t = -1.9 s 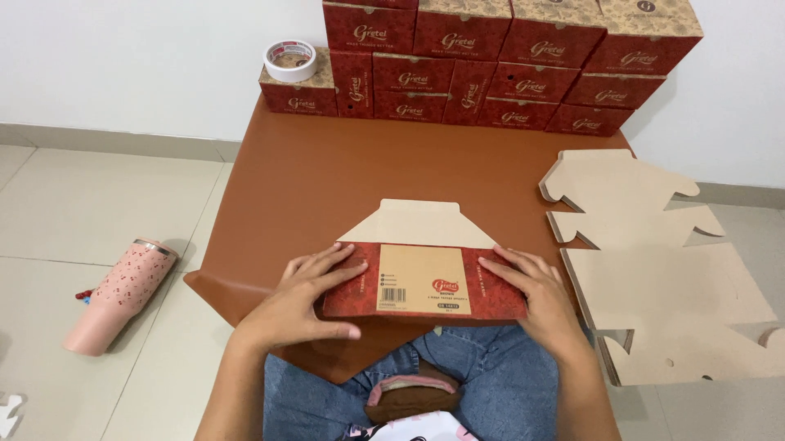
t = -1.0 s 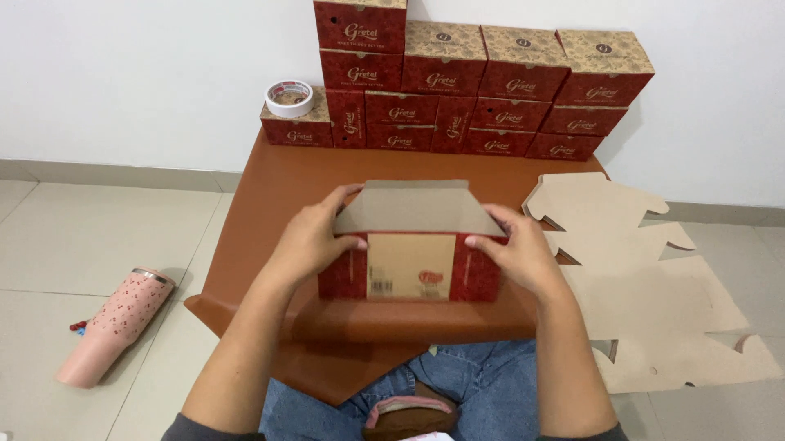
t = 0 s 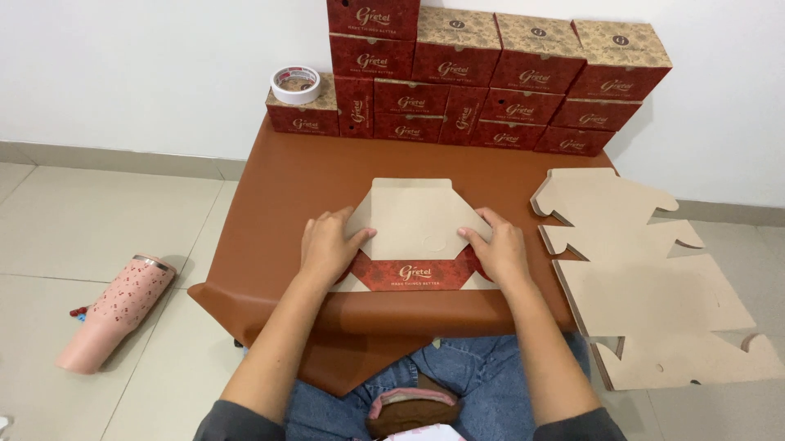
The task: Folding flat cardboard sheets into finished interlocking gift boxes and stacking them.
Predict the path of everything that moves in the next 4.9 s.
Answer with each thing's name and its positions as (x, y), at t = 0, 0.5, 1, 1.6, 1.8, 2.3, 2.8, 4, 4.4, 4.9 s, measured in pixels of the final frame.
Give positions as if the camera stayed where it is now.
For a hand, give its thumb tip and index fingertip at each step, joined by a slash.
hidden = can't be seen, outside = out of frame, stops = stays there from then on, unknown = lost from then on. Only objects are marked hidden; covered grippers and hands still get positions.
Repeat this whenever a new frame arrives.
red and tan cardboard gift box blank: (412, 240) (410, 248) (412, 249) (413, 241) (395, 229) (379, 230) (369, 233) (393, 238) (393, 236) (374, 238)
left hand: (368, 235)/(350, 212) (354, 242)/(357, 228) (348, 240)/(353, 224) (374, 212)/(368, 210) (346, 202)/(343, 204) (293, 196)/(296, 192) (277, 267)/(262, 253) (371, 211)/(347, 182) (378, 275)/(341, 209) (265, 237)/(258, 246)
right hand: (462, 234)/(468, 221) (405, 236)/(420, 211) (390, 233)/(402, 211) (466, 239)/(473, 200) (452, 249)/(447, 232) (400, 274)/(388, 243) (479, 251)/(456, 256) (478, 263)/(456, 254) (483, 269)/(458, 254) (493, 286)/(469, 269)

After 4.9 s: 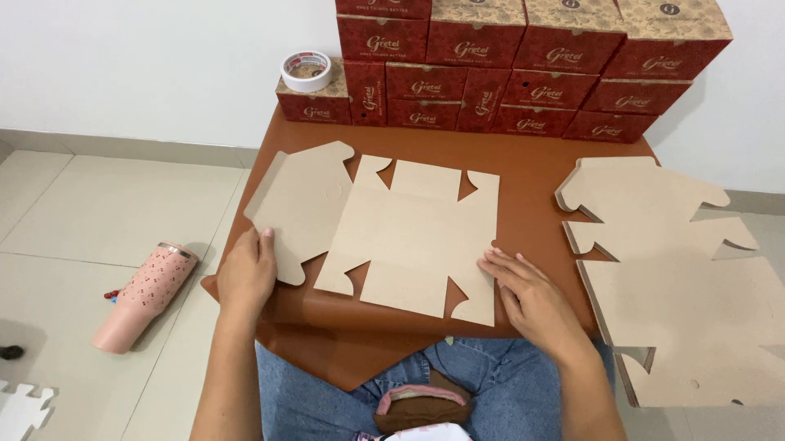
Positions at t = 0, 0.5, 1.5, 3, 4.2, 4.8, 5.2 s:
red and tan cardboard gift box blank: (380, 233) (384, 238) (375, 225) (398, 241) (391, 237) stops
left hand: (270, 232)/(265, 240) (353, 274)/(338, 245) (442, 284)/(446, 246) (390, 277)/(420, 256) (348, 273)/(370, 256) (343, 272)/(368, 254) (302, 331)/(329, 281)
right hand: (506, 285)/(481, 266) (470, 335)/(477, 280) (445, 303)/(450, 267) (428, 317)/(443, 273) (376, 323)/(374, 283) (400, 316)/(397, 279) (407, 309)/(400, 278)

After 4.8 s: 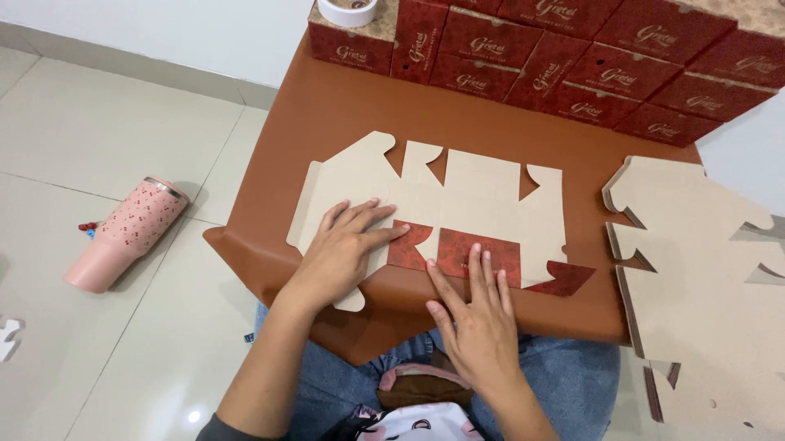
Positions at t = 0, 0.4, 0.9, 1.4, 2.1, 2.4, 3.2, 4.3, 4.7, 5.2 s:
red and tan cardboard gift box blank: (432, 214) (436, 215) (438, 219) (434, 216) (446, 215) (442, 215) (437, 214) (431, 235) stops
left hand: (373, 246)/(402, 230) (322, 305)/(359, 255) (339, 243)/(349, 227) (327, 231)/(340, 228) (318, 222)/(338, 221) (338, 264)/(326, 270) (381, 260)/(423, 223) (426, 264)/(444, 242) (421, 266)/(442, 242) (430, 254)/(464, 242)
right hand: (430, 303)/(431, 263) (439, 297)/(433, 262) (411, 282)/(455, 250) (375, 292)/(357, 254) (418, 278)/(414, 244) (425, 251)/(420, 244) (512, 318)/(512, 280) (528, 310)/(522, 273) (475, 321)/(470, 270) (502, 293)/(493, 282)

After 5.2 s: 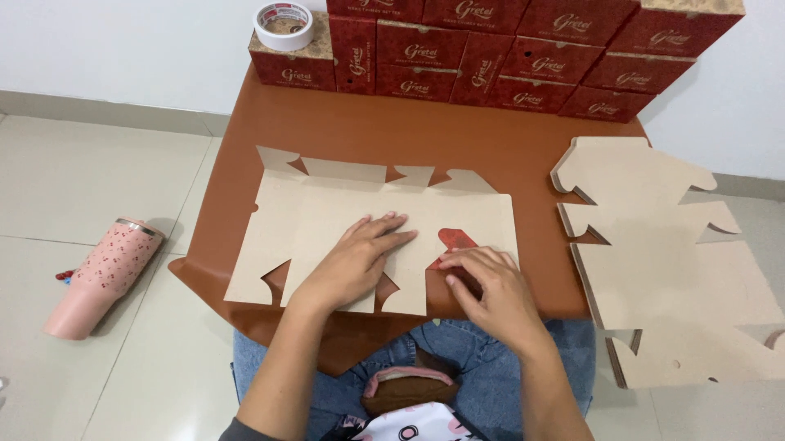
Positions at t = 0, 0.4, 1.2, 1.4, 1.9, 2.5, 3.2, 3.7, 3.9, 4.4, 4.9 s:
red and tan cardboard gift box blank: (378, 233) (396, 231) (403, 228) (403, 226) (404, 226) (404, 213) (404, 212) stops
left hand: (378, 252)/(411, 237) (376, 255)/(394, 232) (412, 276)/(430, 256) (412, 276)/(428, 259) (407, 302)/(412, 266) (350, 250)/(353, 208) (318, 247)/(365, 229) (265, 289)/(289, 248) (296, 256)/(280, 198) (278, 240)/(303, 235) (259, 262)/(280, 232)
right hand: (453, 279)/(443, 271) (454, 278)/(434, 268) (454, 268)/(450, 242) (434, 286)/(436, 249) (432, 295)/(424, 257) (416, 265)/(422, 253) (340, 300)/(340, 252) (326, 268)/(339, 255) (320, 260)/(337, 239) (289, 285)/(286, 252) (298, 267)/(285, 228)

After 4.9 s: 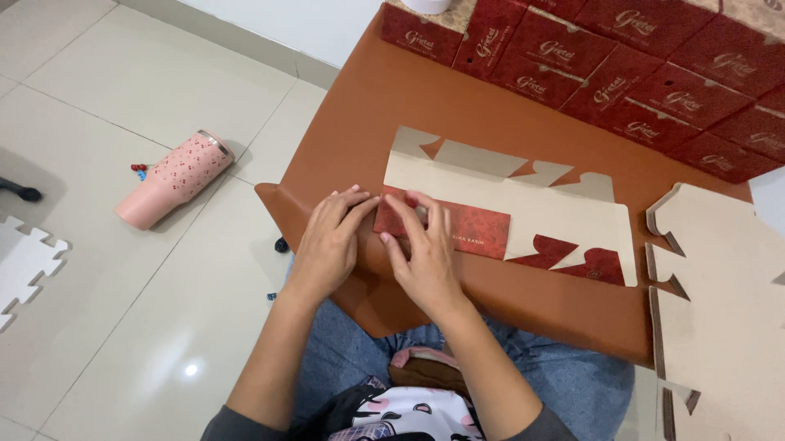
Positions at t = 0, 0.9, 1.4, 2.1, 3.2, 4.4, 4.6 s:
red and tan cardboard gift box blank: (505, 211) (554, 239) (534, 244) (510, 229) (497, 217) (490, 214) (496, 210)
left hand: (350, 222)/(378, 199) (416, 278)/(467, 276) (474, 321)/(470, 311) (536, 333)/(563, 284) (511, 272)/(500, 272) (518, 301)/(511, 298) (504, 289)/(498, 291)
right hand: (383, 238)/(385, 197) (593, 369)/(574, 347) (595, 366)/(588, 355) (562, 355)/(565, 340) (556, 313)/(563, 304) (637, 280)/(605, 231) (617, 273)/(592, 253)

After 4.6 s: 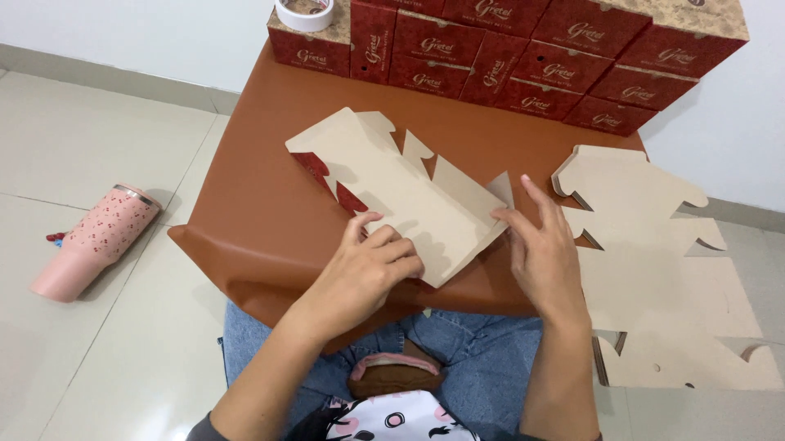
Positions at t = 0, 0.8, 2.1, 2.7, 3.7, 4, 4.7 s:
red and tan cardboard gift box blank: (399, 196) (419, 199) (442, 199) (441, 203) (435, 197) (427, 192) (408, 204)
left hand: (416, 268)/(414, 272) (409, 286)/(409, 280) (403, 253)/(398, 232) (396, 244)/(386, 251) (395, 246)/(387, 251) (410, 261)/(399, 261) (422, 284)/(418, 262)
right hand: (521, 229)/(497, 216) (449, 264)/(440, 258) (447, 245)/(440, 222) (484, 261)/(478, 250) (433, 241)/(428, 247) (423, 252)/(406, 252) (495, 254)/(482, 246)

